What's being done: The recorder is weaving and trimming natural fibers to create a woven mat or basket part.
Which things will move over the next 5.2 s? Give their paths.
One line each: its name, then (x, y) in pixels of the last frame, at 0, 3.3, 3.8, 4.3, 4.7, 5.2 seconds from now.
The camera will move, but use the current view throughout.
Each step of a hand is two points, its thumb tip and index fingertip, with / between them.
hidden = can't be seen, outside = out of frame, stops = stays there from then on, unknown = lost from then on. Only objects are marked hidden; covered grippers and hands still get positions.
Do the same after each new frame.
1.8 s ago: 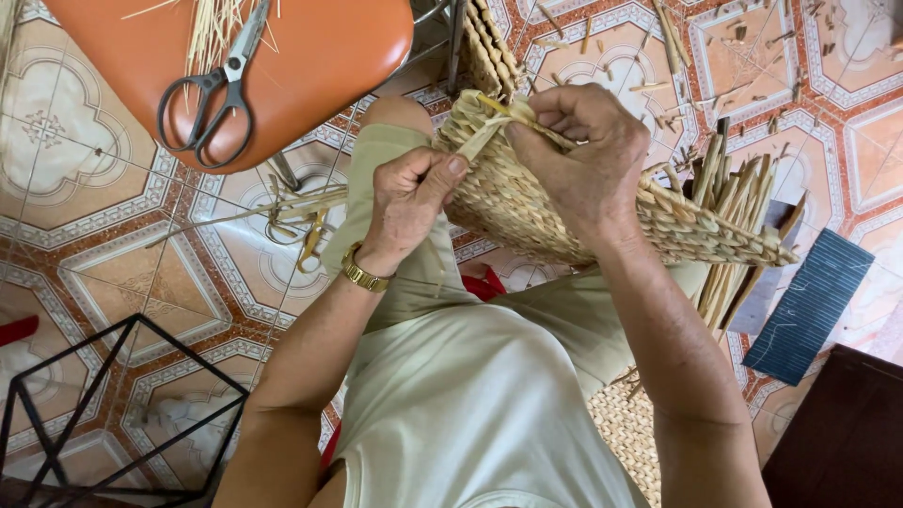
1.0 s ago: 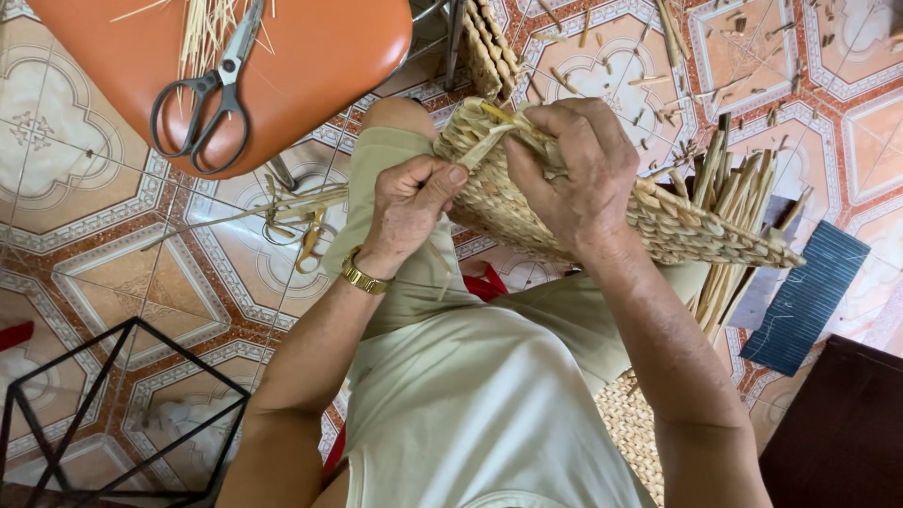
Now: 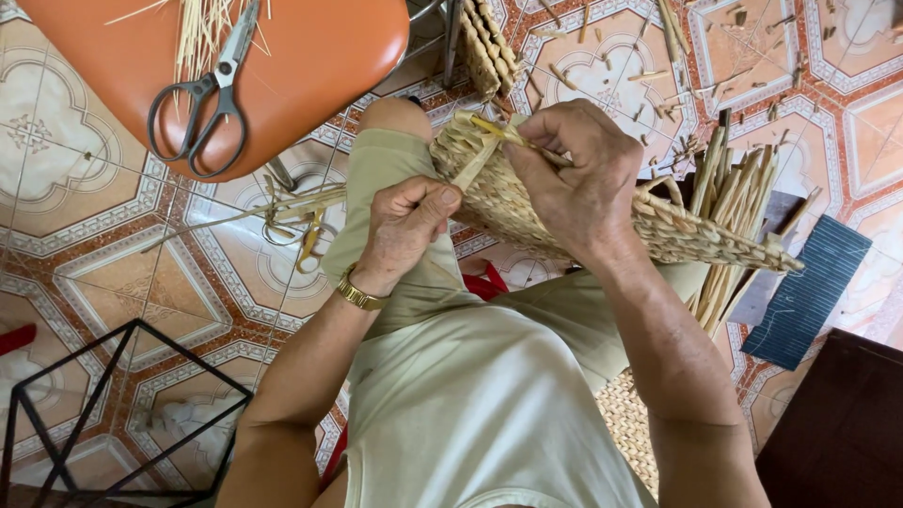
woven fiber mat panel: (578, 214) (559, 203) (559, 201) (560, 200) (558, 201) (565, 203)
flat pale fiber strip: (470, 171) (538, 42) stops
left hand: (452, 194)/(455, 207) outside/(488, 23) (525, 36)/(515, 50) (506, 31)/(496, 39) (505, 40)/(481, 44) (471, 119)/(475, 98)
right hand: (514, 138)/(524, 130) (496, 112)/(506, 102) (496, 108)/(507, 82) (495, 108)/(512, 83) (493, 111)/(497, 90) (491, 116)/(492, 95)

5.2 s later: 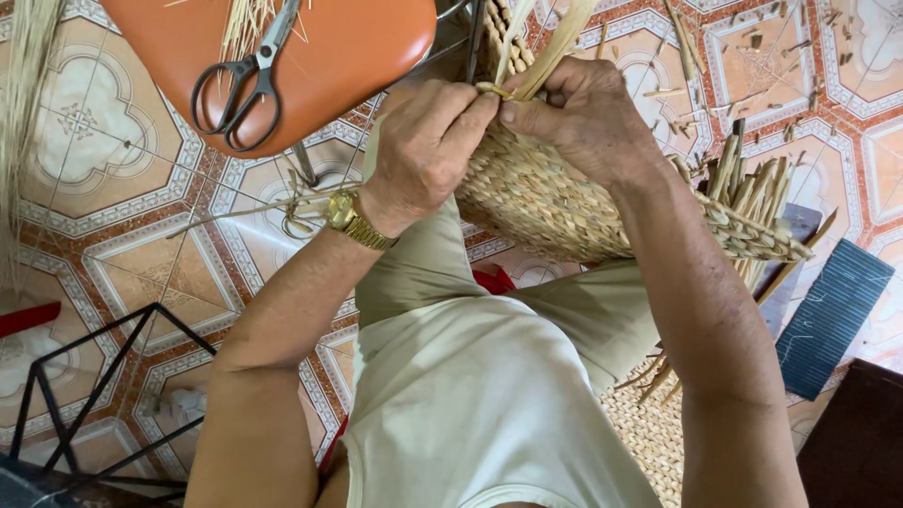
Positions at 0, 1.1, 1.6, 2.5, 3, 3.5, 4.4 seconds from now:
flat pale fiber strip: (559, 42) (454, 215) (418, 201) (531, 39) (544, 40) (550, 41) (522, 40)
left hand: (485, 115)/(489, 94) (456, 170)/(447, 160) (463, 137)/(458, 164) (464, 55)/(484, 17) unknown
right hand: (505, 114)/(507, 95) (512, 123)/(530, 80) (509, 126)/(531, 93) (506, 108)/(518, 110) (502, 107)/(507, 104) (513, 101)/(520, 103) (515, 104)/(529, 90)

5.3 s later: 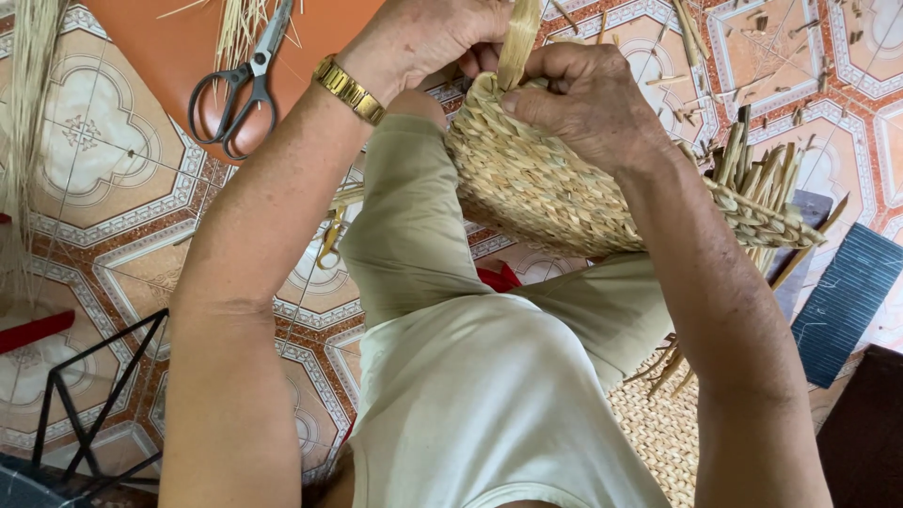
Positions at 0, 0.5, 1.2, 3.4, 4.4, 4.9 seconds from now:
flat pale fiber strip: (519, 40) (509, 34) (480, 191) hidden (478, 35) (465, 42)
left hand: (513, 27)/(513, 39) (484, 97)/(475, 82) (412, 291)/(421, 258) unknown
right hand: (509, 105)/(515, 91) (506, 100)/(516, 103) (509, 89)/(517, 65) (511, 101)/(526, 72) (513, 113)/(517, 94) (522, 125)/(506, 94)

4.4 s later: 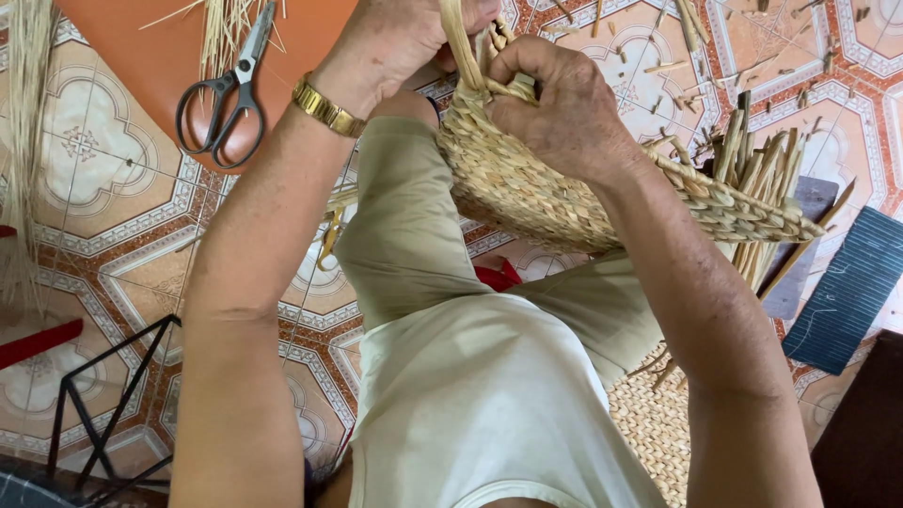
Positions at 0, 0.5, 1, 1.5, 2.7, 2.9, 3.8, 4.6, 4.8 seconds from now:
woven fiber mat panel: (571, 198) (566, 200) (559, 207) (568, 204) (568, 204) (555, 198) (600, 180) stops
black-handled scissors: (244, 69) (244, 69) (244, 69) (244, 69) (244, 69) (244, 69) (231, 72) (266, 144) (337, 149)
flat pale fiber strip: (456, 35) (441, 43) (461, 166) (464, 120) (446, 145) (421, 174) (415, 180) (444, 201) (454, 208)
left hand: (491, 14)/(467, 37) (468, 105)/(466, 118) (427, 273)/(422, 263) (467, 129)/(469, 142) (441, 156)/(444, 163) (420, 177)/(425, 185) (228, 120)/(216, 110) (261, 196)/(277, 161) (320, 197)/(349, 174)
right hand: (496, 112)/(498, 92) (503, 123)/(487, 93) (472, 124)/(477, 74) (481, 128)/(500, 89) (507, 127)/(531, 124) (474, 162)/(496, 150) (426, 153)/(418, 153) (456, 164)/(447, 174) (468, 171)/(456, 183)

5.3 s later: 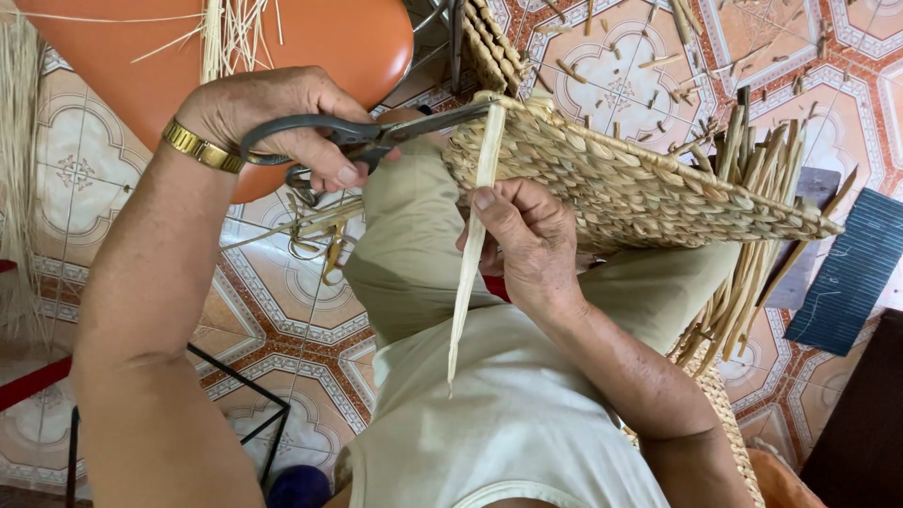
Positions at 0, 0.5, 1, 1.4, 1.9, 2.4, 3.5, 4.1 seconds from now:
woven fiber mat panel: (617, 186) (617, 186) (617, 186) (617, 186) (617, 186) (617, 186) (639, 218) (644, 224)
black-handled scissors: (378, 137) (384, 140) (370, 130) (296, 181) (230, 151) (409, 89) (537, 127) (529, 131)
flat pale fiber strip: (476, 233) (477, 239) (506, 275) outside hidden hidden hidden hidden
left hand: (350, 181)/(386, 160) (354, 181)/(387, 164) (332, 182)/(364, 158) (286, 234)/(308, 206) (223, 206)/(244, 175) (445, 123)/(398, 41) (517, 164)/(516, 110) (525, 180)/(508, 115)
right hand: (487, 195)/(475, 209) (485, 203)/(477, 216) (530, 254)/(522, 254) outside (838, 256)/(820, 267) (622, 160)/(671, 88) (529, 174)/(544, 159) (525, 205)/(553, 188)

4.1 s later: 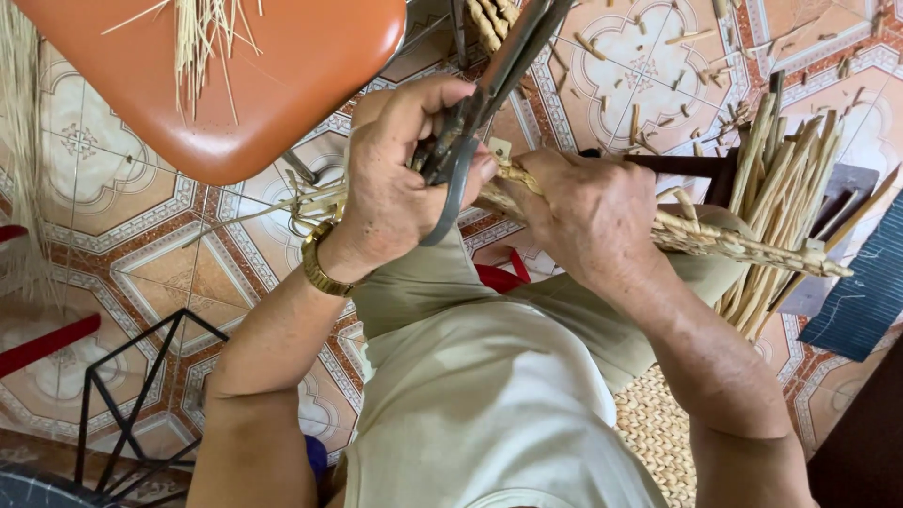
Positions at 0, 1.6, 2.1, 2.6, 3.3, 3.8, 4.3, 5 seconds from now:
woven fiber mat panel: (628, 216) hidden (704, 151) (668, 144) (665, 150) (713, 144) (589, 140) (546, 170)
black-handled scissors: (477, 110) (360, 95) (360, 95) (360, 95) (360, 95) hidden hidden (225, 19)
left hand: (495, 165)/(471, 92) (473, 55)/outside (558, 71)/(549, 61) (731, 36)/outside (746, 66)/outside outside unknown

